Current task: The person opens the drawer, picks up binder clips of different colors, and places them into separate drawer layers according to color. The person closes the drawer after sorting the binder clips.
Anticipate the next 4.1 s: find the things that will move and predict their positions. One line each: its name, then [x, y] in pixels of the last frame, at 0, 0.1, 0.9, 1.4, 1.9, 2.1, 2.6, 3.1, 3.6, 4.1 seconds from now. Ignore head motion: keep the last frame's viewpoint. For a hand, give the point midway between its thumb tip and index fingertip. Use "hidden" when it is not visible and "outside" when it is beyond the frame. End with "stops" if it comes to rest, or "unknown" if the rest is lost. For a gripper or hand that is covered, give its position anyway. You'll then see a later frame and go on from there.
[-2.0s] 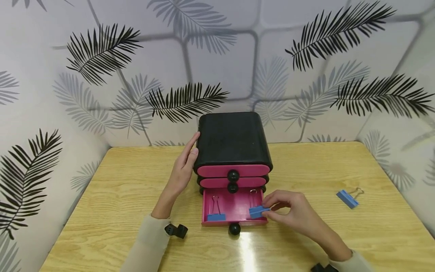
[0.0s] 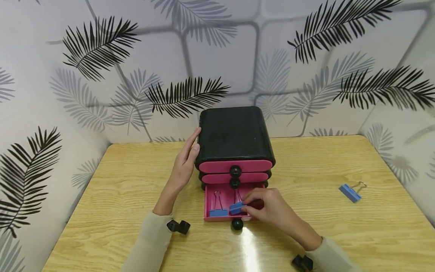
right hand: [241, 202] [241, 202] [240, 206] [240, 207] [240, 205] [241, 204] [241, 203] [248, 199] [259, 188] [273, 189]

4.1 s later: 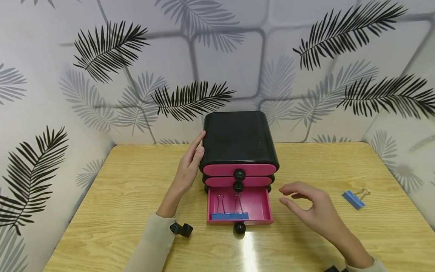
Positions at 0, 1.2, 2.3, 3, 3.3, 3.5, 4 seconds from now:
right hand: [276, 193] [306, 188] [328, 183] [338, 188] [341, 192] stops

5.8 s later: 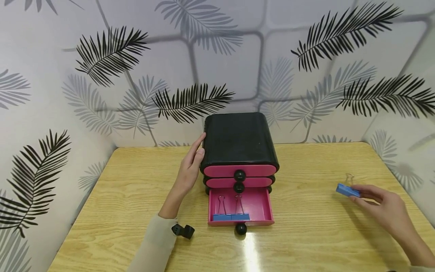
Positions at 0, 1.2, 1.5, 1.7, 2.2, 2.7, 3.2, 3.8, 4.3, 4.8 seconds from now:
blue binder clip: [348, 190] [324, 176] [318, 174] [314, 176] [310, 178] [308, 179] [303, 182] [294, 187] [288, 193] [285, 196]
right hand: [341, 187] [319, 175] [313, 173] [310, 175] [306, 176] [304, 177] [300, 180] [292, 186] [287, 192] [283, 194]

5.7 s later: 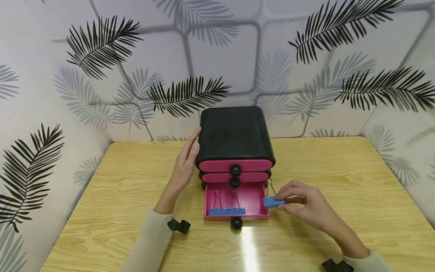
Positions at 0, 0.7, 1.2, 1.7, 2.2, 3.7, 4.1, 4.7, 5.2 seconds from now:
blue binder clip: [273, 201] [267, 205] [262, 206] [259, 207] [257, 207] [253, 209] stops
right hand: [274, 199] [268, 202] [263, 203] [260, 203] [259, 203] [256, 203] [256, 203] [254, 203] [250, 211]

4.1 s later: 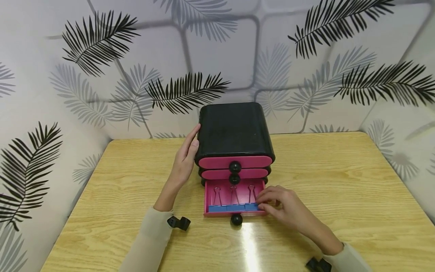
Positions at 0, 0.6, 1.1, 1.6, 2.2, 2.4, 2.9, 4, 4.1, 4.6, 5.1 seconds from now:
blue binder clip: [236, 206] [236, 206] [236, 206] [236, 206] [236, 206] [236, 206] [236, 203] [235, 190] [235, 189] hidden hidden
blue binder clip: [253, 206] [254, 205] [254, 205] [254, 205] [254, 205] [254, 205] [254, 203] [253, 190] [252, 188] [253, 184] hidden
pink drawer with black knob: [236, 200] [236, 200] [236, 200] [236, 200] [236, 200] [236, 200] [236, 199] [235, 193] [235, 192] [235, 189] [236, 185]
right hand: [256, 199] [254, 199] [250, 207] [241, 217] [235, 216] [236, 215] [235, 212] [235, 196] [235, 195] [235, 190] [236, 186]

